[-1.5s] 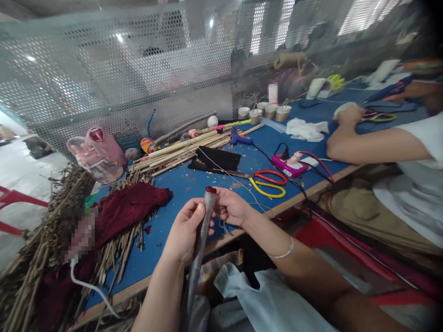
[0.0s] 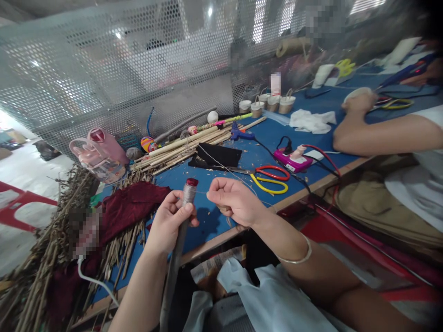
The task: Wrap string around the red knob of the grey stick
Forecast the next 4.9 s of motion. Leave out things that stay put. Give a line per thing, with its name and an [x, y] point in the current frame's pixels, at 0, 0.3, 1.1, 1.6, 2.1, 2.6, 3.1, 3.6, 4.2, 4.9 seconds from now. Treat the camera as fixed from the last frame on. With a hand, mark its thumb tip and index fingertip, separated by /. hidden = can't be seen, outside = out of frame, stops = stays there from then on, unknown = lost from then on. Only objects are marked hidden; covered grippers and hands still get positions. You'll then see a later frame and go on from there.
grey stick with red knob: [176, 254] [175, 253] [182, 250] [183, 249] [185, 253] [190, 218] outside hidden hidden [146, 237]
thin grey string: [237, 178] [234, 175] [235, 173] [237, 174] [235, 176] [216, 176] [256, 237] [257, 215] [259, 184] [183, 207]
left hand: [194, 203]/[186, 201] [188, 202]/[192, 207] [196, 201]/[187, 203] [191, 201]/[192, 205] [202, 210]/[188, 204] [190, 217]/[198, 222] [200, 216]/[200, 223] unknown
right hand: [207, 194]/[216, 196] [202, 190]/[210, 192] [204, 185]/[210, 188] [202, 188]/[208, 191] [204, 191]/[211, 194] [193, 210]/[214, 209] [220, 184]/[239, 183] outside/[390, 90] unknown

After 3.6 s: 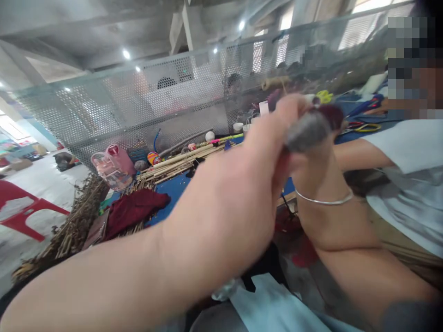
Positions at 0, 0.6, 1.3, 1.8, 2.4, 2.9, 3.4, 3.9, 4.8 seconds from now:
grey stick with red knob: [301, 136] [164, 197] [145, 219] [147, 214] [152, 215] [157, 223] [157, 225] [160, 221] [166, 221]
thin grey string: [203, 194] [202, 177] [170, 197] [173, 191] [179, 194] [184, 196] [186, 200] [193, 197] [196, 194]
left hand: [295, 160]/[297, 146] [176, 125]/[185, 141] [148, 186]/[154, 191] [147, 186]/[156, 191] [151, 186]/[160, 187] [165, 185]/[163, 184] [157, 183]/[174, 192] [165, 183]/[167, 189] [166, 186]/[174, 191]
right hand: [277, 100]/[273, 133] [190, 114]/[198, 130] [144, 179]/[153, 185] [153, 178]/[157, 184] [156, 174]/[162, 179] [160, 177]/[160, 175] [160, 179]/[157, 179] [169, 180]/[166, 178] [169, 180]/[169, 182]

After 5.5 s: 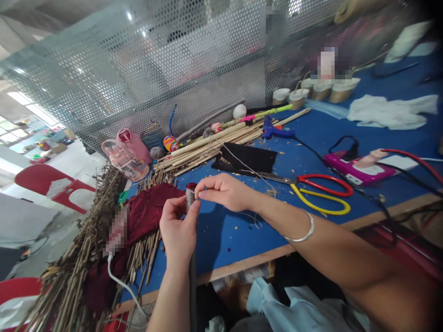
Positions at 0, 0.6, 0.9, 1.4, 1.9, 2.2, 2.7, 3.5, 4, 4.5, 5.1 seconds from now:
grey stick with red knob: [192, 258] [193, 259] [192, 262] [196, 262] [197, 256] [195, 258] [197, 263] [191, 268] [192, 267] stops
left hand: [198, 201]/[187, 201] [200, 203]/[188, 204] [197, 204]/[186, 203] [207, 204]/[189, 196] [201, 201]/[200, 196] [197, 204]/[195, 203] [195, 203]/[201, 199] [195, 207]/[193, 196] [192, 205]/[197, 204] [194, 211]/[195, 209] [197, 204]/[190, 199]
right hand: [198, 194]/[197, 201] [202, 197]/[200, 203] [199, 193]/[200, 195] [197, 195]/[194, 190] [198, 195]/[195, 193] [200, 196]/[194, 193] [199, 198]/[192, 195] [198, 198]/[197, 201] [198, 199]/[193, 198] [201, 197]/[198, 196] [197, 196]/[193, 195]

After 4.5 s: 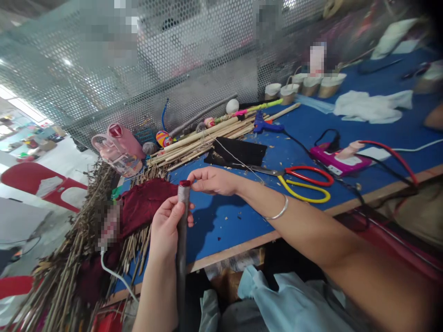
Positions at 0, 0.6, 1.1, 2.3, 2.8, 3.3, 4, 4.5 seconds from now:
grey stick with red knob: [181, 255] [185, 255] [186, 254] [184, 256] [187, 256] [187, 256] [185, 256] [186, 271]
thin grey string: [244, 165] [243, 164] [243, 163] [240, 163] [239, 161] [238, 161] [236, 161] [216, 158]
left hand: [184, 201]/[185, 200] [187, 195]/[181, 191] [192, 195]/[179, 191] [190, 200]/[185, 199] [192, 198]/[184, 194] [190, 196]/[191, 197] [194, 198]/[182, 193] [201, 217]/[201, 214]
right hand: [190, 188]/[188, 188] [187, 187]/[183, 187] [187, 189]/[184, 187] [187, 188]/[184, 187] [186, 188]/[183, 187] [187, 188]/[186, 188] [186, 189]/[183, 185] [193, 202]/[200, 200]

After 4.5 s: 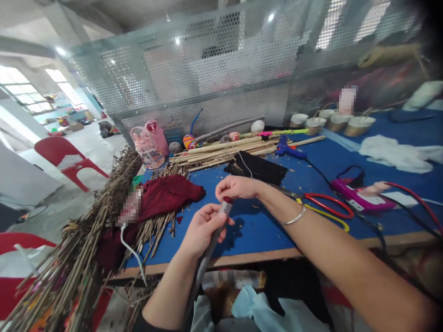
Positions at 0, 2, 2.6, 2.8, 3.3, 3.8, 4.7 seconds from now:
grey stick with red knob: [206, 258] [200, 228] [227, 248] [223, 244] [224, 240] [234, 247] [217, 234]
thin grey string: [246, 167] [207, 181] [223, 181] [228, 187] [239, 202] [232, 180] [235, 200]
left hand: [228, 214]/[224, 213] [203, 233]/[208, 220] [234, 254]/[237, 240] [233, 247]/[234, 241] [233, 245]/[227, 229] [241, 257]/[241, 242] [226, 240]/[221, 225]
right hand: [218, 200]/[222, 201] [213, 231]/[223, 238] [211, 225]/[224, 225] [215, 231]/[225, 239] [240, 237]/[239, 246] [228, 227]/[230, 231] [229, 239]/[227, 243]

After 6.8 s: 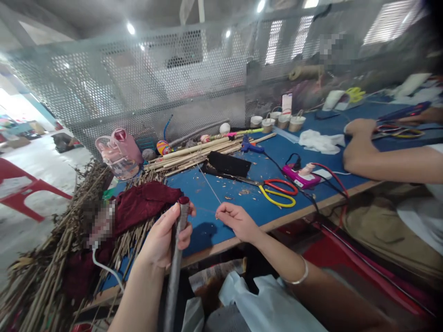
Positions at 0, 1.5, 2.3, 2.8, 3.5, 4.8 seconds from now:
grey stick with red knob: [176, 263] [173, 212] [174, 213] [174, 214] [176, 213] [180, 220]
thin grey string: [213, 192] [201, 173] stops
blue hot glue gun: [251, 147] [231, 129] [208, 158] [207, 158] [215, 150] [247, 136]
left hand: [180, 203]/[192, 206] [173, 173]/[181, 173] [174, 172]/[183, 174] [174, 173]/[183, 174] [176, 173]/[184, 173] [183, 171]/[192, 175]
right hand: [216, 213]/[218, 220] [225, 138]/[222, 139] [211, 167]/[206, 170] [212, 169]/[204, 168] [221, 160]/[214, 168] [192, 185]/[190, 174]

